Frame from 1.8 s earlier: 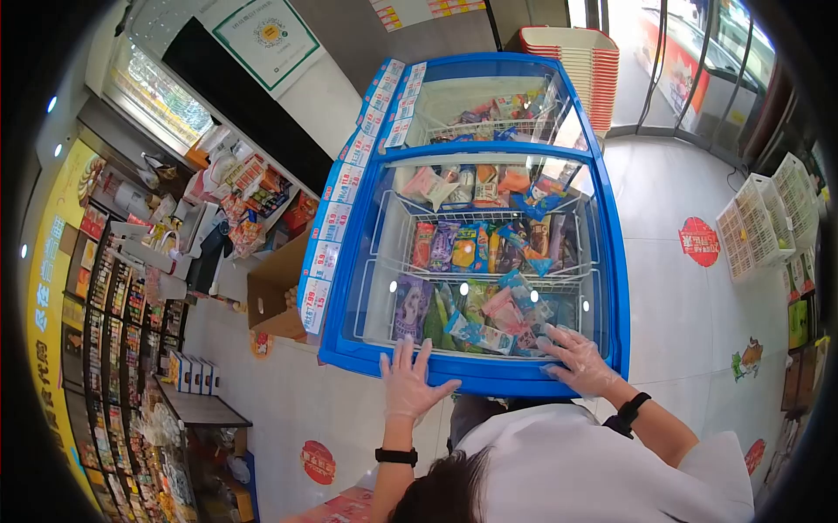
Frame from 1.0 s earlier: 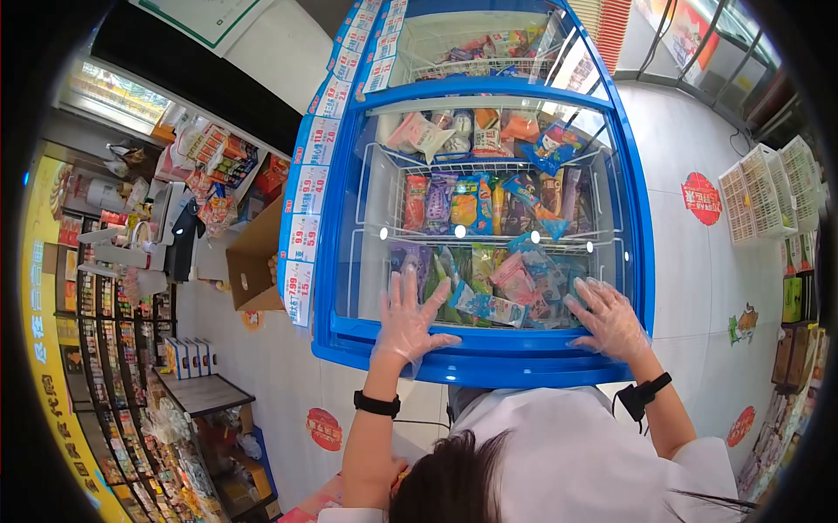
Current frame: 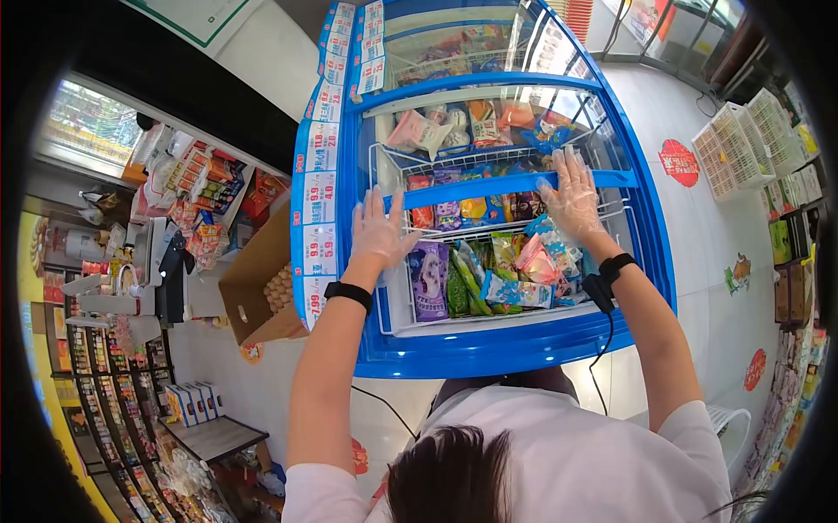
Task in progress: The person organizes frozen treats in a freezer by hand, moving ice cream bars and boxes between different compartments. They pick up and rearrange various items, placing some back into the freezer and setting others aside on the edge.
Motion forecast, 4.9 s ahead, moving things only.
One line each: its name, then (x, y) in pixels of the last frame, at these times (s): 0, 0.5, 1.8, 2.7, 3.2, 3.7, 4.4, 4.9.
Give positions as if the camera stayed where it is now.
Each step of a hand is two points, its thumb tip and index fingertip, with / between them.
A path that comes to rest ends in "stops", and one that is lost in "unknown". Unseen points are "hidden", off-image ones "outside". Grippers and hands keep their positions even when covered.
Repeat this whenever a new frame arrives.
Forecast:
sliding glass freezer lid with blue handle: (478, 111) (469, 105) (440, 117) (470, 118) (471, 123) (455, 127) (472, 107) (472, 107)
light green wrapped ice cream bar: (504, 252) (504, 252) (504, 252) (504, 252) (504, 252) (504, 252) (468, 250) (447, 269)
left hand: (415, 231)/(394, 190) (417, 185)/(408, 149) (419, 167)/(401, 138) (415, 165)/(404, 138) (415, 166)/(403, 138) (415, 164)/(401, 137) (420, 186)/(409, 171) (435, 241)/(458, 244)
right hand: (541, 188)/(554, 155) (546, 152)/(545, 138) (438, 202)/(445, 204) (432, 293)/(430, 288) (450, 268)/(469, 264) (462, 282)/(471, 277) (461, 258)/(466, 256) (470, 279)/(454, 274)

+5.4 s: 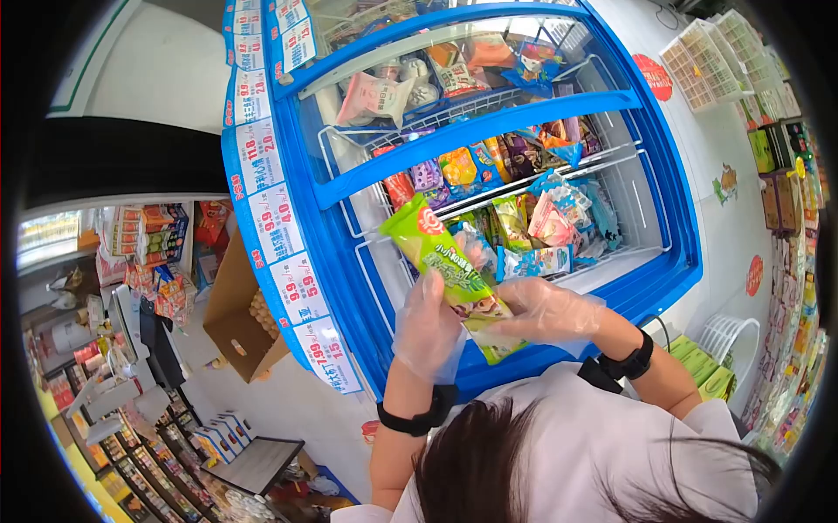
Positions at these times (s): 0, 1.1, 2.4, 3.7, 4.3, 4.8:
light green wrapped ice cream bar: (453, 277) (468, 320) (449, 265) (474, 257) (512, 228) (504, 229)
blue and white ice cream packet: (533, 263) (533, 263) (533, 263) (533, 210) (545, 206) (547, 172)
left hand: (429, 266)/(455, 240) (403, 362)/(429, 337) (450, 283)/(446, 287) (473, 283)/(462, 285) (522, 251)/(500, 236) (522, 246)/(499, 243)
right hand: (485, 332)/(489, 317) (587, 273)/(550, 251) (486, 266)/(482, 255) (538, 216)/(543, 210) (560, 219)/(558, 213) (535, 192)/(536, 183)

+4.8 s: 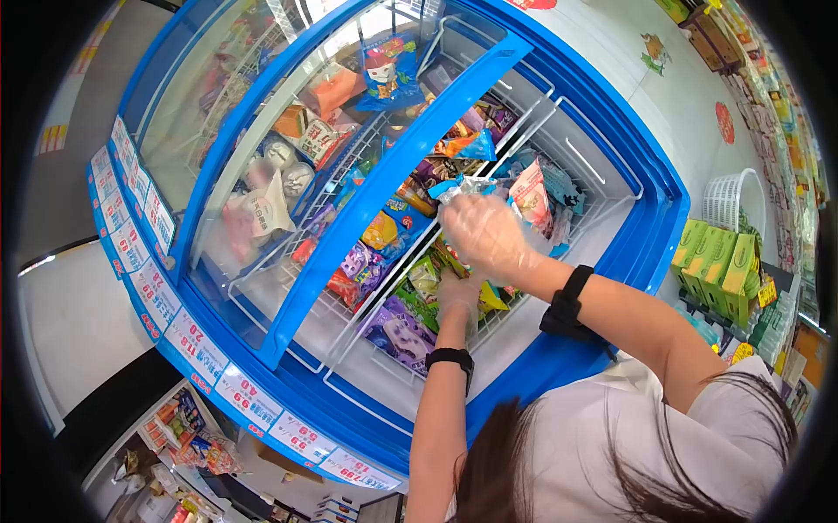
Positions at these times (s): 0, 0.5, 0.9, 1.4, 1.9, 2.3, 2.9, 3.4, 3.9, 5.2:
light green wrapped ice cream bar: (454, 261) hidden hidden hidden hidden hidden (514, 266) stops
blue and white ice cream packet: (461, 196) (478, 218) (478, 218) (478, 218) (478, 218) (474, 241) (450, 259) (445, 242) (497, 219) (484, 212)
yellow-green ice cream packet with red lettering: (487, 295) (447, 263) (447, 260) (446, 263) (446, 266) (444, 276) (459, 261) stops
left hand: (482, 269)/(459, 273) (476, 277)/(455, 284) (474, 284)/(449, 282) (487, 299)/(487, 290) (492, 292)/(489, 288) (484, 287)/(477, 272) (468, 264)/(455, 265) (439, 255)/(439, 243) (469, 223)/(464, 214) (502, 241)/(499, 236)
right hand: (457, 232)/(453, 221) (466, 281)/(476, 260) (459, 272)/(459, 247) (469, 270)/(453, 239) (460, 265)/(452, 241) (457, 230)/(455, 188) (448, 268)/(451, 263) (495, 267)/(479, 227) (551, 175)/(545, 163) (523, 235)/(511, 212)

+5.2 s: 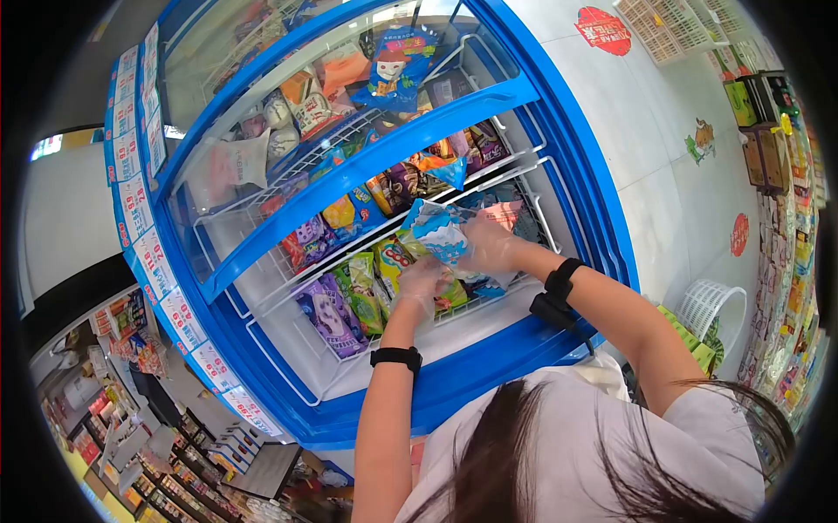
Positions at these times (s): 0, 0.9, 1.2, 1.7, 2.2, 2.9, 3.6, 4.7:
blue and white ice cream packet: (439, 231) (432, 226) (426, 239) (422, 244) (431, 237) (574, 221) (542, 221) (527, 210)
pink ice cream packet: (501, 216) (501, 216) (501, 216) (501, 216) (501, 216) (499, 217) (465, 226) (451, 231)
left hand: (443, 265)/(443, 258) (439, 267)/(442, 262) (439, 267)/(439, 268) (436, 266)/(435, 263) (436, 263)/(435, 261) (489, 253)/(483, 246) (494, 249)/(491, 234) (479, 265)/(479, 269)
right hand: (458, 270)/(459, 243) (449, 254)/(460, 215) (449, 267)/(455, 216) (447, 268)/(449, 234) (448, 262)/(442, 220) (535, 257)/(541, 213) (517, 258)/(520, 223) (503, 240)/(508, 203)

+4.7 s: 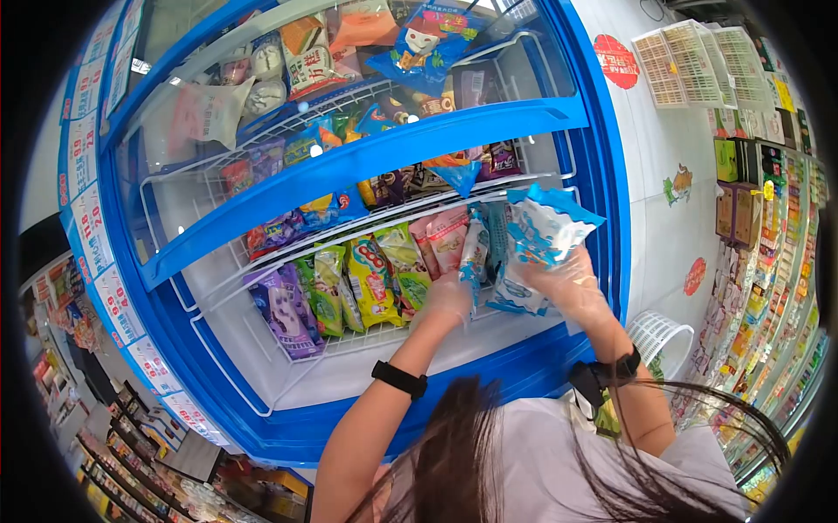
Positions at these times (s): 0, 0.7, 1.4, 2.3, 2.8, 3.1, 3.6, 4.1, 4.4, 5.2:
sliding glass freezer lid with blue handle: (314, 65) (314, 65) (314, 65) (314, 65) (314, 65) (314, 65) (314, 65) (290, 16) (312, 69) (353, 194)
blue and white ice cream packet: (543, 241) (492, 230) (485, 241) stops
blue and white ice cream packet: (474, 255) (456, 264) (506, 277) (532, 219) (537, 211) (524, 210) hidden hidden hidden hidden
left hand: (464, 280)/(460, 283) (446, 281)/(440, 272) (416, 302)/(418, 295) (484, 273)/(485, 237) (476, 274)/(475, 237) (475, 276)/(470, 239) (379, 262)/(336, 205) (282, 237)/(262, 203) (349, 364)/(324, 335) (444, 446)/(401, 444)
right hand: (515, 269)/(525, 228) (486, 257)/(487, 251) (485, 263)/(491, 219) (483, 256)/(484, 251) (482, 243)/(488, 243) (479, 238)/(486, 236) (504, 246)/(501, 195) (450, 175)/(453, 153) (497, 340)/(483, 296) (496, 423)/(499, 396)

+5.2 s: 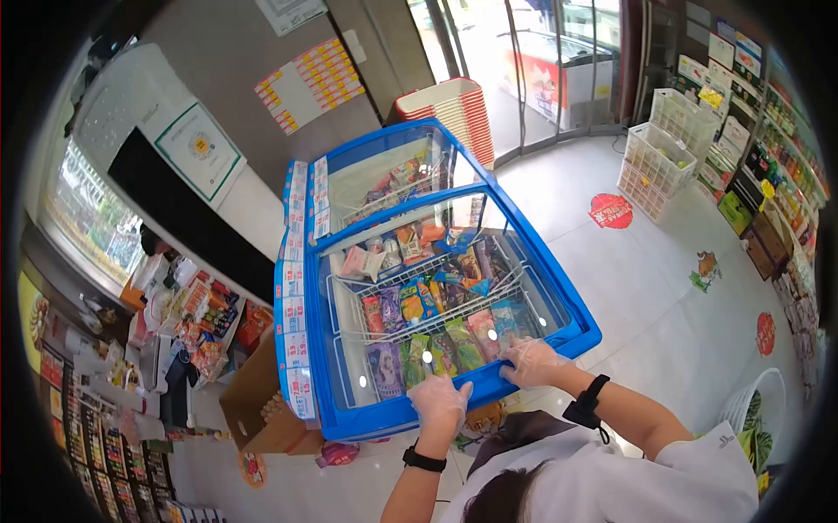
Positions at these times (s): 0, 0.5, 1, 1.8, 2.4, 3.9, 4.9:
left hand: (469, 386)/(443, 396) (452, 386)/(424, 386) (528, 338)/(500, 334) (514, 339)/(483, 338) (542, 287)/(522, 303) (488, 280)/(500, 299) (479, 266)/(480, 277)
right hand: (503, 372)/(505, 361) (527, 373)/(517, 349) (678, 287)/(672, 272) (640, 218)/(641, 223) (528, 167)/(517, 164) (418, 138)/(416, 129) (420, 136)/(414, 131)

